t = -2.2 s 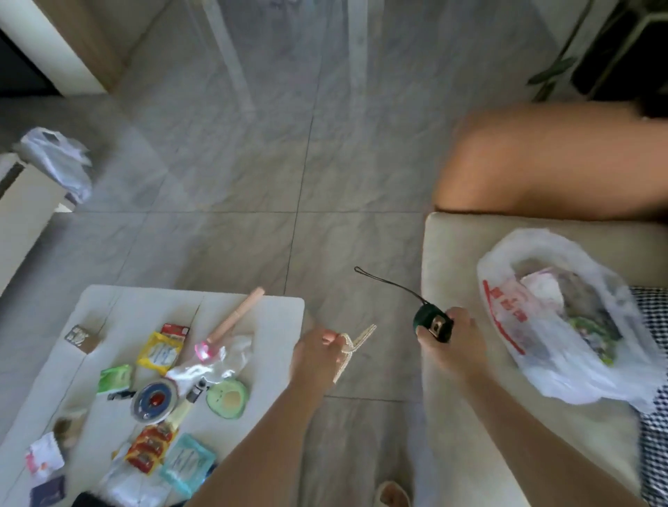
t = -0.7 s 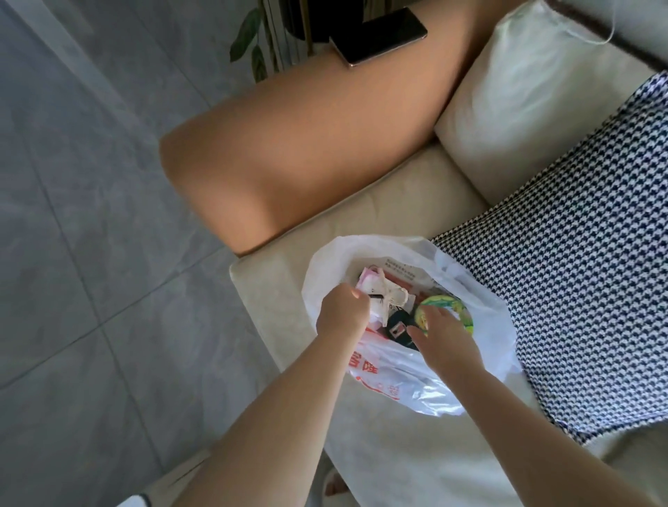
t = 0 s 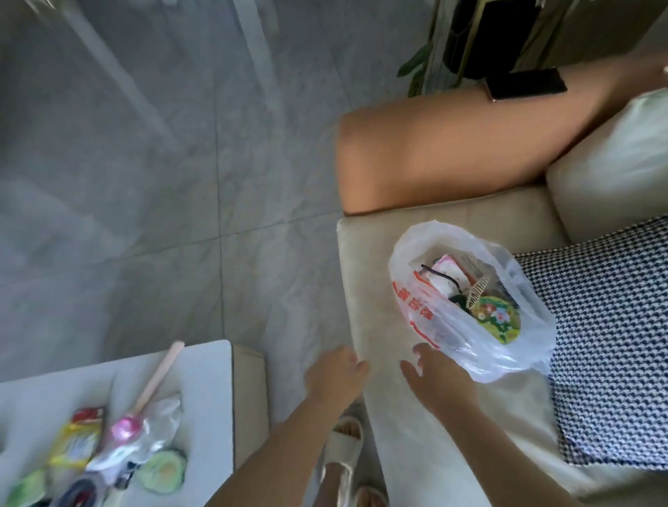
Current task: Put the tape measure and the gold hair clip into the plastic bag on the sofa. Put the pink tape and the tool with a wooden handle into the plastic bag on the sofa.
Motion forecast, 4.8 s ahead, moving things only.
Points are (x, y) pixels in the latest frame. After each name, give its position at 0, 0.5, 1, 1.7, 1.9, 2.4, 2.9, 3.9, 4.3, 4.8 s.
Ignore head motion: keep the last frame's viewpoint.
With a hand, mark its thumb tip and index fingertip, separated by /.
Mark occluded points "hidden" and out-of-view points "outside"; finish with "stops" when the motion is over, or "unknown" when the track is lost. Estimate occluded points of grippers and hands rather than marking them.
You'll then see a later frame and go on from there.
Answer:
pink tape roll: (125, 429) (125, 429) (125, 429) (122, 429) (126, 429) (106, 434) (128, 396) (440, 273) (458, 273) hidden
ribbed wooden-colored stick: (158, 377) (158, 377) (158, 377) (147, 384) (150, 386) (135, 386) (171, 351) (495, 284) (502, 279) (497, 273)
left hand: (365, 358)/(356, 360) (211, 452)/(216, 456) (109, 471)/(118, 479) (123, 422)/(114, 429) (125, 424)/(119, 430) (101, 434)/(98, 427) (116, 398)/(118, 387) (438, 266)/(430, 260) (448, 266)/(445, 257) (422, 288)/(419, 286)
right hand: (401, 353)/(411, 340) (255, 417)/(268, 396) (150, 423)/(168, 406) (158, 376)/(146, 367) (167, 371)/(156, 369) (143, 387)/(155, 382) (186, 349)/(198, 349) (501, 298)/(500, 303) (508, 297)/(507, 297) (476, 302)/(476, 291)

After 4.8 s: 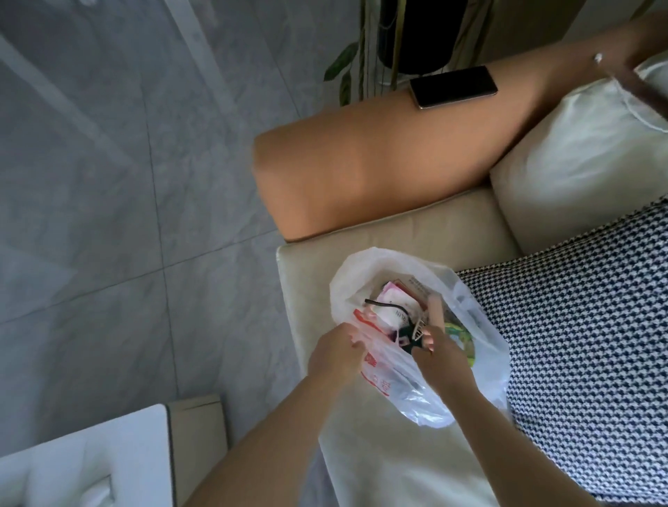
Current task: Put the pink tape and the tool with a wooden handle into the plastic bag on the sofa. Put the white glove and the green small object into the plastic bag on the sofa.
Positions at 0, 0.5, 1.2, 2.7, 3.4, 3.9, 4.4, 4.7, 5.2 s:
white glove: (96, 493) (96, 493) (96, 493) outside outside outside outside outside (74, 495)
left hand: (358, 338)/(357, 332) (235, 434)/(236, 439) outside outside outside outside outside outside outside
right hand: (418, 348)/(420, 331) (284, 413)/(287, 395) outside outside/(52, 505) outside outside/(135, 478) outside/(124, 495) outside/(125, 493) (100, 487)/(119, 459)

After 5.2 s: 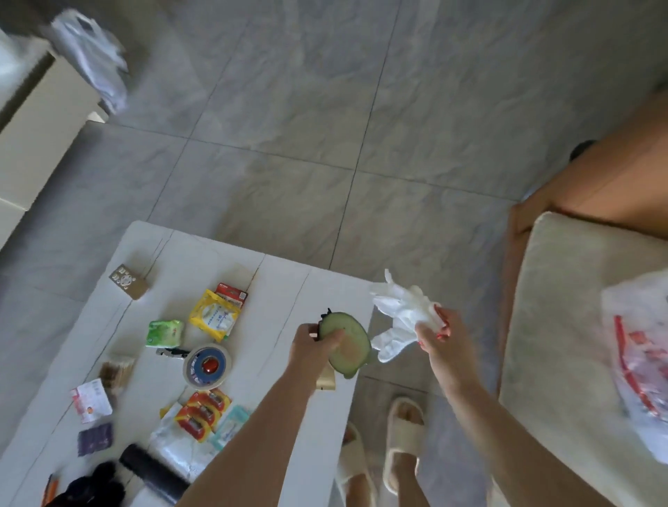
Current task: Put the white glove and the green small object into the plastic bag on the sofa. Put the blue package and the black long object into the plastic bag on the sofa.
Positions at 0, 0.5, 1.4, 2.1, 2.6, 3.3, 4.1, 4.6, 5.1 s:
white glove: (403, 316) outside outside outside stops
green avocado-shaped compact: (344, 342) (570, 327) outside stops
pale yellow cream tube with black cap: (325, 368) (581, 355) outside hidden hidden hidden hidden hidden hidden
teal sachet: (231, 424) (231, 424) (231, 424) (231, 424) (231, 424) (231, 443) (261, 402) (263, 425) (279, 416)
blue hand cream tube: (272, 451) (272, 451) (272, 451) (272, 451) (272, 451) (272, 451) (272, 451) (277, 445) (282, 440)
black and yellow utility knife: (249, 475) (249, 475) (249, 475) (249, 475) (249, 475) (249, 475) (240, 489) (232, 483) (241, 486)
left hand: (343, 331)/(326, 328) (633, 320)/(580, 307) outside (518, 403)/(499, 394) outside outside (228, 489)/(207, 492) (236, 485)/(209, 484) (245, 492)/(220, 481)
right hand: (416, 323)/(425, 311) outside outside (561, 396)/(552, 372) (305, 496)/(304, 464) (243, 456)/(252, 430) (264, 409)/(267, 398) (243, 458)/(265, 408) (273, 449)/(281, 419)

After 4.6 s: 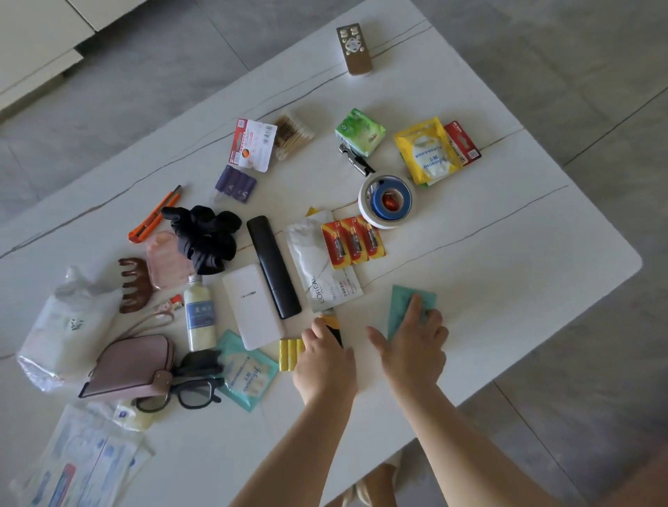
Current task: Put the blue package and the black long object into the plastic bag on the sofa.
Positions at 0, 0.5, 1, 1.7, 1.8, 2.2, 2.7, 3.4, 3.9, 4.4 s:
teal sachet: (409, 309) (431, 315) (579, 381) outside outside outside outside outside stops
blue hand cream tube: (404, 339) (415, 340) (551, 391) outside outside outside outside outside stops
black and yellow utility knife: (334, 337) (341, 347) (417, 356) outside outside outside outside outside stops
left hand: (344, 342)/(315, 320) (351, 357)/(326, 325) (439, 350)/(418, 328) outside outside outside outside outside outside outside
right hand: (369, 324)/(421, 295) (407, 341)/(426, 319) (554, 410)/(557, 383) outside outside outside outside outside outside outside/(543, 490)

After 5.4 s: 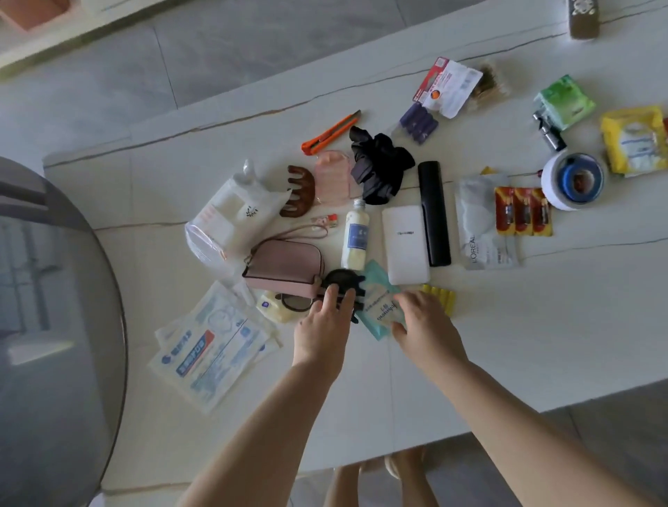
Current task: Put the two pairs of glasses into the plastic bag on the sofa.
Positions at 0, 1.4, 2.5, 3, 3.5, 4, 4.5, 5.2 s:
black glasses with tinted lenses: (318, 304) (389, 341) outside outside outside outside stops
black-framed glasses: (343, 281) (516, 356) hidden hidden outside outside stops
left hand: (327, 333)/(347, 280) (356, 338)/(344, 330) unknown
right hand: (393, 319)/(396, 299) (541, 421)/(556, 387) unknown

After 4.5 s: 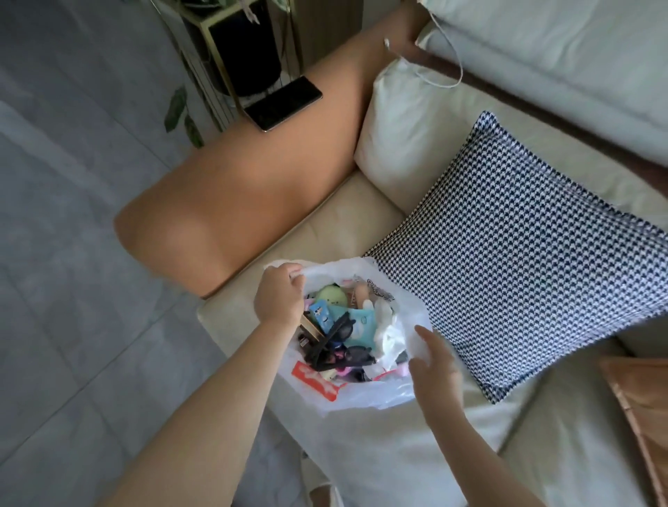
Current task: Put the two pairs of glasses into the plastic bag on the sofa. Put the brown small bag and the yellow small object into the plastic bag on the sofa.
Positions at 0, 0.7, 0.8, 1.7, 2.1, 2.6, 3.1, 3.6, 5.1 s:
white plastic bag with red print: (353, 335) (355, 317) stops
left hand: (294, 271)/(299, 264) (270, 401)/(262, 380) (261, 439)/(257, 426) outside outside outside outside outside unknown
right hand: (419, 360)/(417, 326) (330, 397)/(323, 358) (302, 431)/(290, 392) outside outside outside outside outside outside

